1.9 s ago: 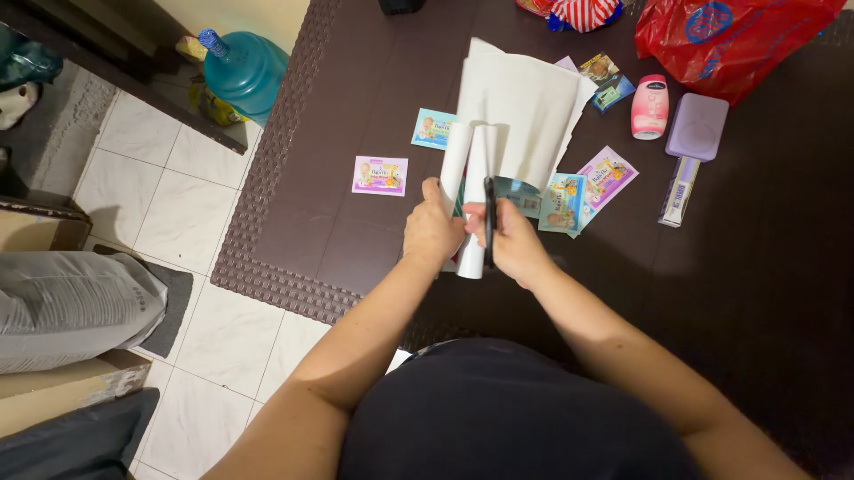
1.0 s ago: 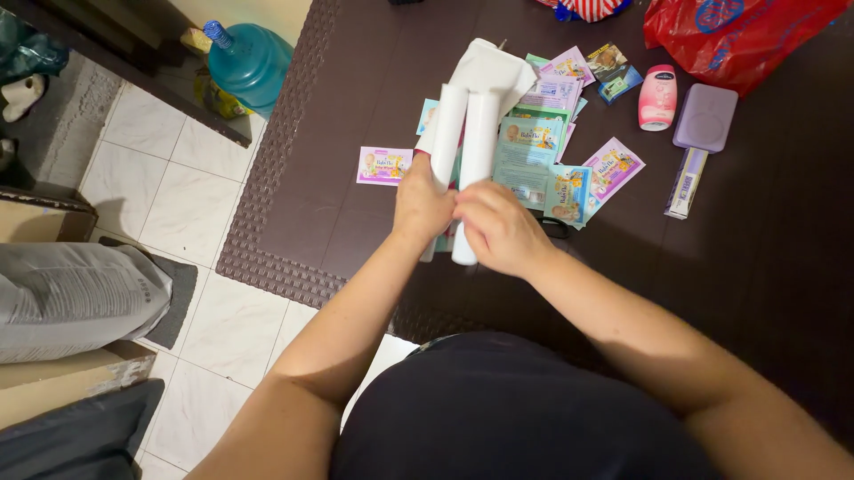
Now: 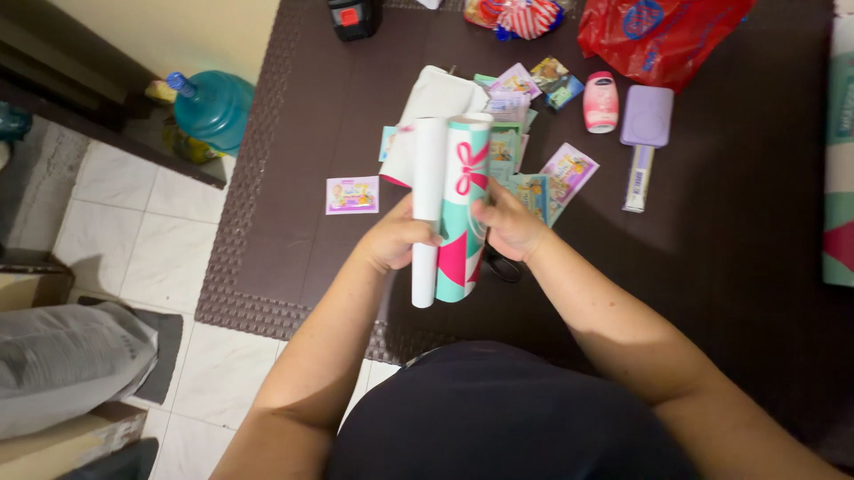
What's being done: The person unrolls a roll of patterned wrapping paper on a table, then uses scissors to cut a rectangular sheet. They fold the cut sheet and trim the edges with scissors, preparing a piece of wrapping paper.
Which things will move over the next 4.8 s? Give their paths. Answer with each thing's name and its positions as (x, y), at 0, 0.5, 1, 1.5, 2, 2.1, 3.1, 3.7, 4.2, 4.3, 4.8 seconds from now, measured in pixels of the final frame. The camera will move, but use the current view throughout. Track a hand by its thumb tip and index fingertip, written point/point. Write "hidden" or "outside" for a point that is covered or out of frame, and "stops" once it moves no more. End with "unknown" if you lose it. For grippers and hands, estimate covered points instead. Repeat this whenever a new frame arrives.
patterned wrapping paper sheet: (450, 208) (452, 194) (460, 193) (461, 200) (464, 207) (462, 205) (459, 192) (460, 183) (462, 183) (464, 185) (461, 191)
left hand: (435, 238)/(458, 193) (446, 215)/(445, 160) (434, 201)/(439, 182) (455, 209)/(435, 178) (433, 216)/(421, 184) (433, 214)/(414, 187) (408, 194)/(414, 172) (412, 192)/(386, 149) (419, 202)/(423, 198) (421, 207)/(425, 201) (428, 208)/(426, 201)
right hand: (479, 202)/(452, 176) (471, 196)/(458, 187) (481, 186)/(473, 172) (478, 189)/(470, 180) (481, 190)/(471, 180) (482, 190)/(471, 179) (490, 176)/(483, 167) (508, 162)/(517, 146) (519, 154)/(519, 138) (519, 155)/(519, 137) (498, 184)/(508, 151)

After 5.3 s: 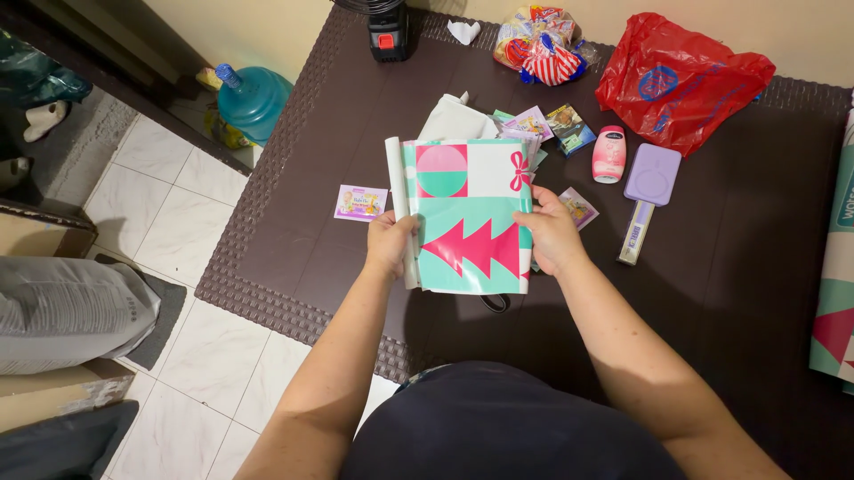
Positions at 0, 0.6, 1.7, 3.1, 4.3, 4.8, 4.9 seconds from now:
patterned wrapping paper sheet: (463, 215) (466, 214) (473, 213) (410, 290) (403, 274) (401, 273) (392, 273)
left hand: (419, 218)/(419, 219) (411, 221)/(413, 222) (411, 215)/(409, 200) (379, 307)/(372, 280) (442, 313)/(423, 254) (440, 310)/(418, 253) (434, 307)/(408, 252)
right hand: (512, 212)/(516, 188) (519, 211)/(519, 187) (532, 212)/(530, 187) (421, 321)/(407, 294) (443, 305)/(438, 266) (474, 341)/(463, 314) (458, 319)/(446, 288)

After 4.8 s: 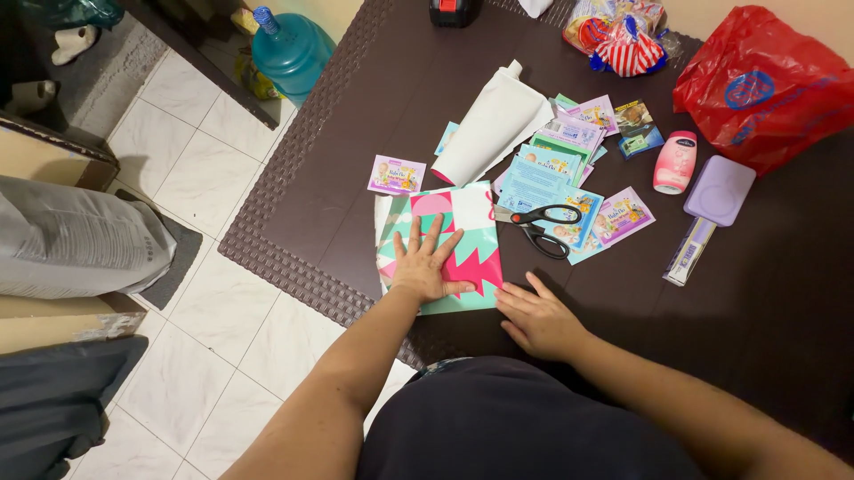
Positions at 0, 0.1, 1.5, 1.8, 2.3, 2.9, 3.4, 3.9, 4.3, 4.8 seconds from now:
black-handled scissors: (526, 221) (526, 221) (530, 205) (544, 208) (546, 245) (509, 252) (498, 236) (553, 249) (631, 313) (623, 307)
patterned wrapping paper sheet: (439, 249) (429, 248) (409, 260) (404, 249) (422, 263) (438, 271) (450, 274) (437, 281) (438, 276) (438, 274)
left hand: (475, 294)/(458, 231) (469, 290)/(448, 229) (457, 294)/(418, 237) (453, 281)/(412, 223) (476, 291)/(430, 237) (490, 298)/(443, 246) (504, 288)/(464, 259) (492, 291)/(486, 257) stops
right hand: (505, 331)/(497, 301) (492, 306)/(483, 272) (542, 222)/(540, 200) (555, 224)/(565, 199) (561, 249)/(557, 255) (496, 271)/(499, 254) (494, 250)/(501, 245) (534, 253)/(541, 264) (634, 280)/(629, 338) (621, 274)/(617, 331)

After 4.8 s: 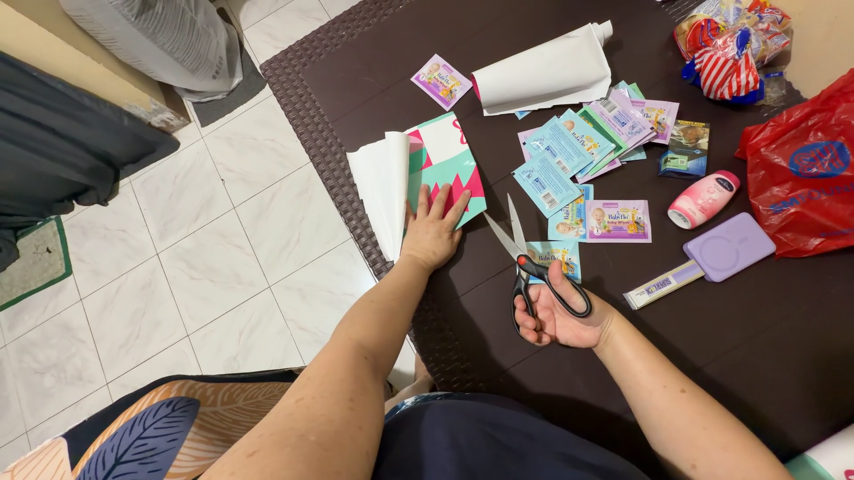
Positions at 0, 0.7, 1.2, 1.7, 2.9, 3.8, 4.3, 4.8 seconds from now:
black-handled scissors: (528, 263) (526, 259) (503, 252) (495, 247) (499, 238) (506, 235) (507, 230) (505, 226)
patterned wrapping paper sheet: (418, 183) (418, 181) (420, 181) (421, 185) (434, 204) (441, 211) (443, 216) (442, 220)
left hand: (459, 231)/(467, 191) (456, 231)/(468, 193) (456, 229)/(472, 194) (458, 232)/(474, 204) (457, 255)/(482, 232) (457, 265)/(486, 246) (454, 273)/(485, 253) (454, 278)/(483, 258)
right hand: (561, 261)/(526, 310) (557, 256)/(523, 306) (523, 253)/(504, 293) (509, 250)/(492, 286) (510, 237)/(490, 271) (509, 228)/(494, 255) (509, 223)/(497, 255) (506, 220)/(499, 253)

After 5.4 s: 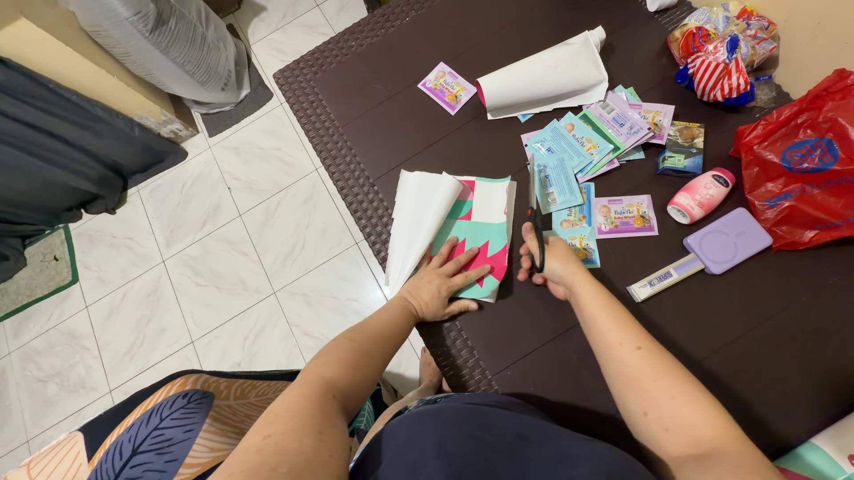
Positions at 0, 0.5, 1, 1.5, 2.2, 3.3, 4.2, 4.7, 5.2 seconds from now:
black-handled scissors: (534, 220) (584, 219) (589, 225) stops
patterned wrapping paper sheet: (450, 235) (458, 235) (469, 229) (472, 221) (479, 257) (480, 277) (490, 240) (473, 269) (473, 274)
rolled white-backed wrapping paper piece: hidden hidden hidden hidden hidden (437, 196) (449, 142) stops
left hand: (472, 309)/(485, 270) (456, 273)/(444, 221) (461, 258)/(437, 211) (441, 235)/(442, 204) (421, 289)/(433, 286) (426, 304)/(429, 299) (471, 192)/(438, 165) (432, 257)/(422, 235) (444, 251)/(433, 244)
right hand: (527, 221)/(527, 253) (583, 247)/(609, 249) (462, 274)/(471, 239) (499, 227)/(524, 176) (541, 279)/(524, 279) (529, 283)/(533, 289) (526, 267)/(538, 266) (523, 277)/(531, 269) (511, 258)/(514, 252)

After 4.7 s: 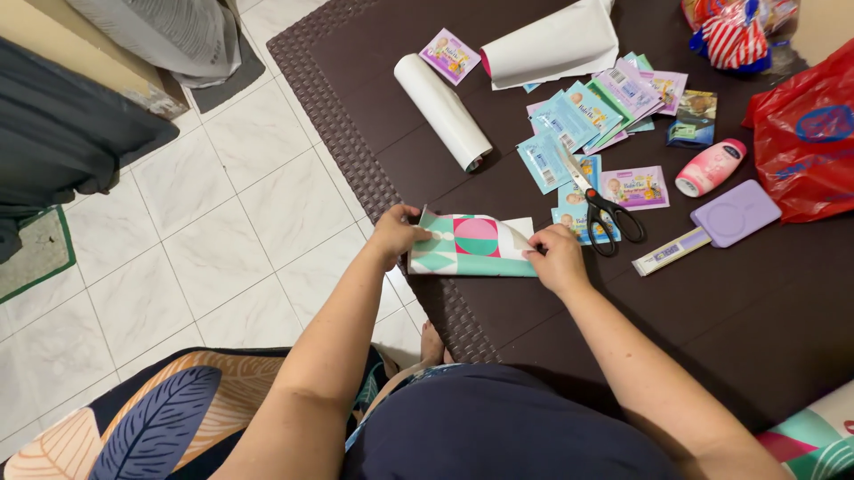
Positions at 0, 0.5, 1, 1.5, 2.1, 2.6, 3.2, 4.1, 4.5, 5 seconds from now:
black-handled scissors: (594, 197) (594, 197) (594, 197) (594, 197) (594, 197) (594, 197) (594, 197) (594, 197) (594, 197) (613, 197)
patterned wrapping paper sheet: (474, 247) (473, 251) (483, 258) (475, 235) (475, 237) (474, 241) (473, 235) (489, 239) (490, 245) (494, 231)
left hand: (432, 236)/(420, 214) (443, 229)/(432, 223) (447, 252)/(452, 238) (445, 224)/(451, 206) (434, 235)/(442, 224) (437, 237)/(438, 225) (431, 228)/(432, 217) (472, 269)/(462, 231) (453, 276)/(452, 237) (470, 263)/(463, 201)
right hand: (525, 252)/(532, 244) (512, 233)/(515, 227) (522, 235)/(525, 224) (519, 216)/(530, 191) (528, 213)/(533, 197) (531, 224)/(535, 205) (449, 277)/(443, 250) (524, 261)/(534, 230) (550, 264)/(561, 232) (601, 229)/(621, 211)

